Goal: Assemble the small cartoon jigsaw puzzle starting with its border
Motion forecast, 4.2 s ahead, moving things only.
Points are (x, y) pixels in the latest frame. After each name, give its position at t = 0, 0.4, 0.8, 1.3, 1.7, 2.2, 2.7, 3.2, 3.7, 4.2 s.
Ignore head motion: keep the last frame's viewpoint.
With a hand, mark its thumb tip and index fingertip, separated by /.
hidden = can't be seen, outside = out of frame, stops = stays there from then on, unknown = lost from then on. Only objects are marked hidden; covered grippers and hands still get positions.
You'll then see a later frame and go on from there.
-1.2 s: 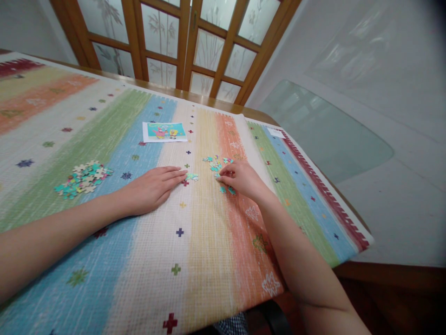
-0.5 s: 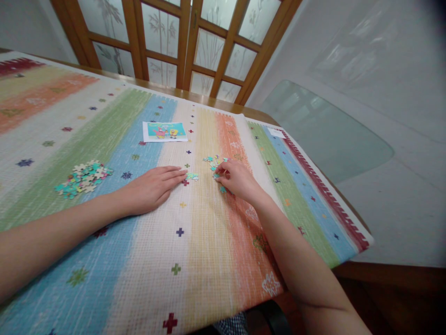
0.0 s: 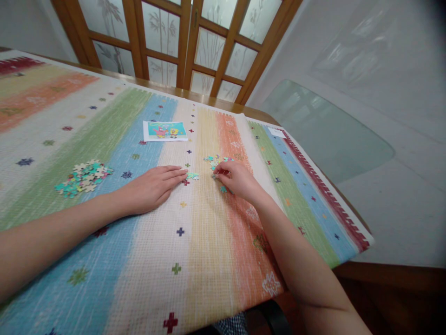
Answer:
turquoise jigsaw piece: (215, 175) (210, 176) (202, 177) stops
right hand: (219, 176)/(215, 177) (212, 174)/(212, 173) (203, 174)/(200, 176) (204, 172)/(203, 174) (205, 180)/(199, 181) (206, 180)/(199, 182) (228, 159)/(220, 158) (250, 152)/(245, 148) stops

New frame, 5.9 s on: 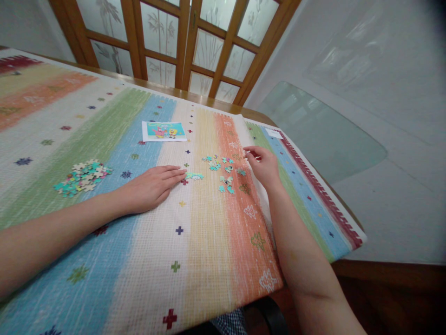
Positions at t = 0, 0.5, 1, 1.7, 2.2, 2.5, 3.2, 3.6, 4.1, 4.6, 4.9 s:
turquoise jigsaw piece: (224, 159) (224, 159) (224, 159) (224, 161) (210, 172) (205, 175) stops
right hand: (248, 155)/(242, 151) (248, 155)/(242, 151) (245, 157)/(240, 153) (225, 161)/(224, 160) (212, 174)/(212, 170) (205, 179)/(206, 175) (206, 178)/(203, 177) (206, 179)/(204, 179) (220, 158)/(217, 161) (237, 152)/(234, 155) (235, 154)/(232, 157)

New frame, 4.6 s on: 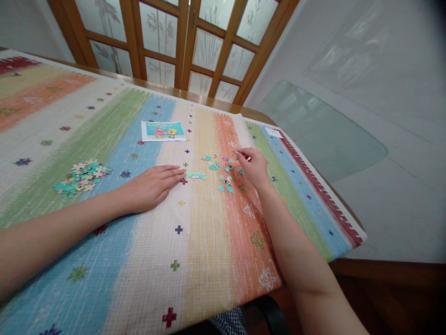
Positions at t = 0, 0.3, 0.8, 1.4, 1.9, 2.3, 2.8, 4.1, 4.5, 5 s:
right hand: (237, 152)/(233, 155) (235, 153)/(231, 156) (235, 154)/(232, 157) (235, 154)/(232, 156) (236, 154)/(233, 156) (240, 155)/(236, 156) (236, 166)/(234, 167) (240, 163)/(235, 163) (250, 166)/(246, 165) (245, 175)/(245, 176)

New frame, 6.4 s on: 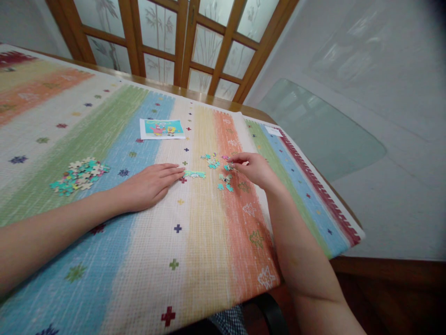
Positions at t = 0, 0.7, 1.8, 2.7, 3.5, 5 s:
turquoise jigsaw piece: (229, 166) (207, 173) stops
right hand: (233, 165)/(227, 164) (208, 172)/(207, 172) (209, 173)/(210, 174) (234, 155)/(233, 158) (241, 153)/(242, 157) (232, 188)/(227, 187)

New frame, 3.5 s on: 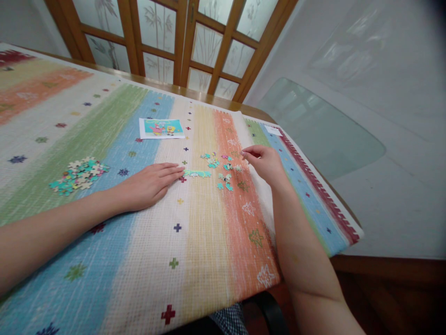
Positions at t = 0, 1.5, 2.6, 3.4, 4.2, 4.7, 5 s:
right hand: (241, 152)/(241, 157) (232, 187)/(226, 186) (238, 185)/(228, 185) (230, 173)/(228, 173) (234, 159)/(232, 156) (230, 171)/(230, 172) (233, 169)/(231, 170)

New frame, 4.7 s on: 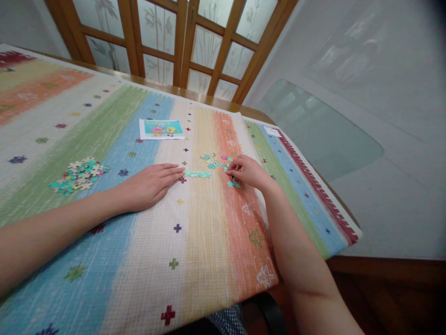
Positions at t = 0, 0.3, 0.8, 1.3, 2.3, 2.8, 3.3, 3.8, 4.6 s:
turquoise jigsaw piece: (230, 184) (230, 184) (230, 184) (230, 184) (230, 184) (231, 184) (223, 185) (214, 177) (214, 173)
right hand: (229, 171)/(230, 173) (233, 170)/(230, 171) (237, 172)/(235, 175) (247, 167)/(243, 168) (240, 164)/(238, 165) (234, 188)/(232, 184) (227, 188)/(227, 185) (216, 181)/(216, 177) (213, 171)/(217, 170)

